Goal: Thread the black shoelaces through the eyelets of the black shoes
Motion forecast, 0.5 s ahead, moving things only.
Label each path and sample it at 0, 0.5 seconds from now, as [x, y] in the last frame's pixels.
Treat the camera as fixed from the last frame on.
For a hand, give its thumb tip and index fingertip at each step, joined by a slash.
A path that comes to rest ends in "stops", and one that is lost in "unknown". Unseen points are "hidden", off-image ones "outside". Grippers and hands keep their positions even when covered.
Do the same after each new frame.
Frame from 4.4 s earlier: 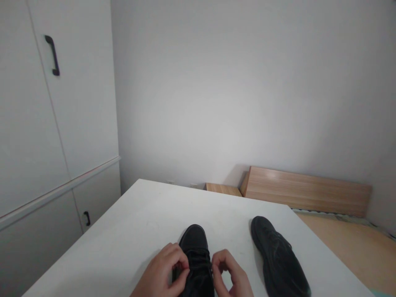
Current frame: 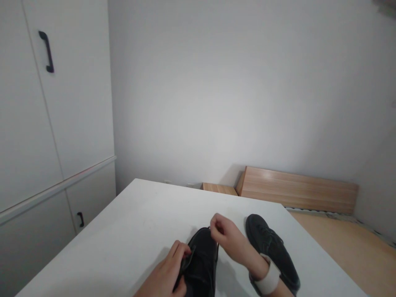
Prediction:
black shoelace: [213, 238] [252, 172]
right hand: [212, 227]/[214, 231] [278, 115]/[276, 125]

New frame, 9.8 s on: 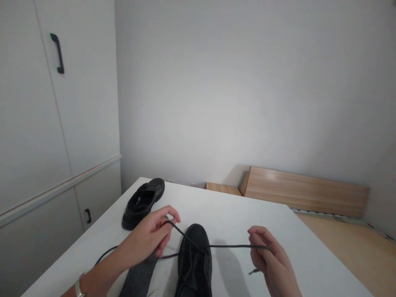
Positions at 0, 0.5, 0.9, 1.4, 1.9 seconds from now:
black shoe: [195, 264] [197, 266] [196, 268] [197, 274] [185, 295]
black shoelace: [210, 247] [205, 253] [212, 243] [255, 156] [137, 199]
left hand: [174, 225]/[179, 225] [187, 282]/[193, 273] [192, 280]/[196, 274] [193, 271]/[196, 269] [158, 207]/[162, 214]
right hand: [252, 236]/[246, 238] [209, 250]/[209, 253] [202, 219]/[211, 225] [306, 95]/[296, 111] [160, 142]/[168, 152]

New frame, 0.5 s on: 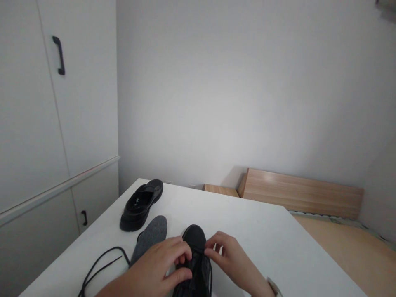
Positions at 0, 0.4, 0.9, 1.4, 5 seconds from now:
black shoe: [196, 265] [195, 267] [195, 271] [184, 283] hidden
black shoelace: [204, 253] [210, 241] [248, 157] [141, 197] [178, 253]
left hand: [186, 281]/[191, 272] [190, 280]/[195, 274] [191, 271]/[194, 269] [157, 207]/[161, 214] unknown
right hand: [207, 250]/[207, 253] [201, 219]/[209, 224] [295, 102]/[287, 116] [162, 144]/[169, 153] [150, 266]/[149, 250]

